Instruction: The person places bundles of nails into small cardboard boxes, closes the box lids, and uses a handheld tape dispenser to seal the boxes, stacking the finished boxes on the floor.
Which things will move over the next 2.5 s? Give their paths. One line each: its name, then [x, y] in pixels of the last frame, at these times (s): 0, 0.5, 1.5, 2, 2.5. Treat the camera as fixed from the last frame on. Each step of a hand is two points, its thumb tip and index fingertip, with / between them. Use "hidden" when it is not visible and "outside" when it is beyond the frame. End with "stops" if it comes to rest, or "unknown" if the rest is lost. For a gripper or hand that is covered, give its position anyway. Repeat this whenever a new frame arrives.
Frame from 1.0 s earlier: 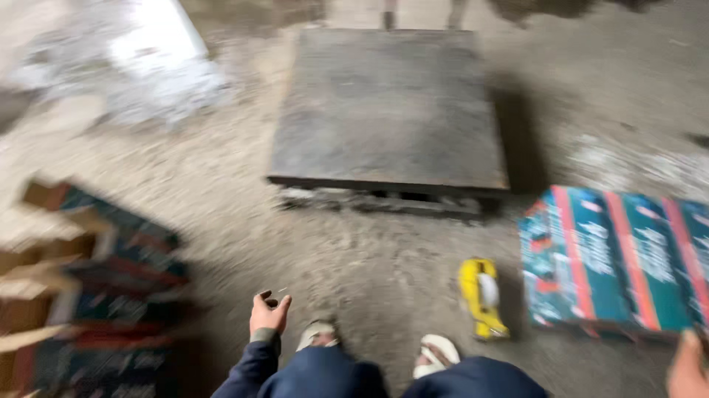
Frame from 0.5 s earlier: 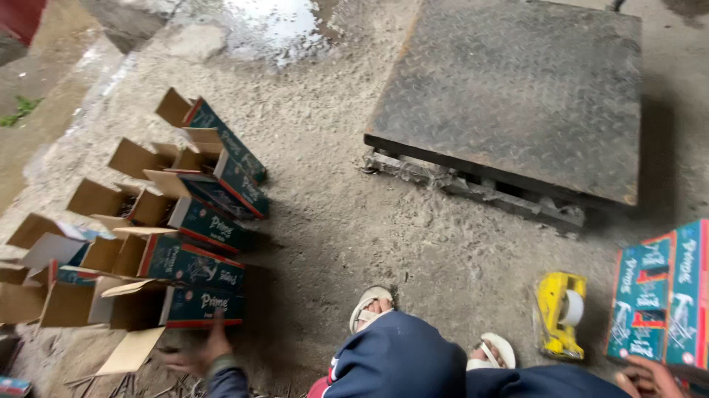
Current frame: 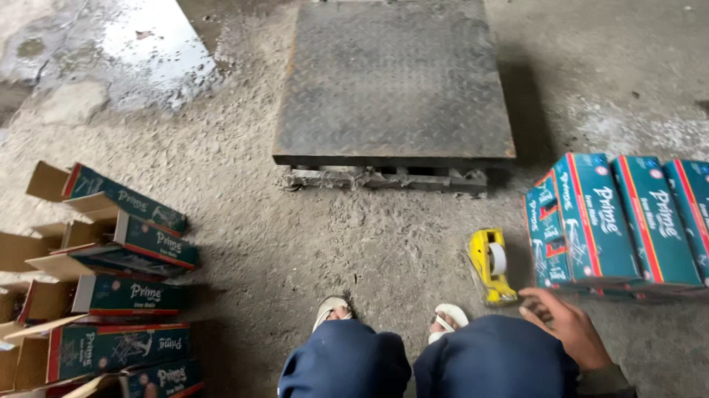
teal cardboard nail box: [196, 350] [269, 308] [431, 246] [409, 251] [413, 250]
right hand: [525, 315]/[520, 296] [490, 278]/[483, 261] [425, 254]/[430, 220] [397, 280]/[406, 222] [452, 245]/[460, 206]

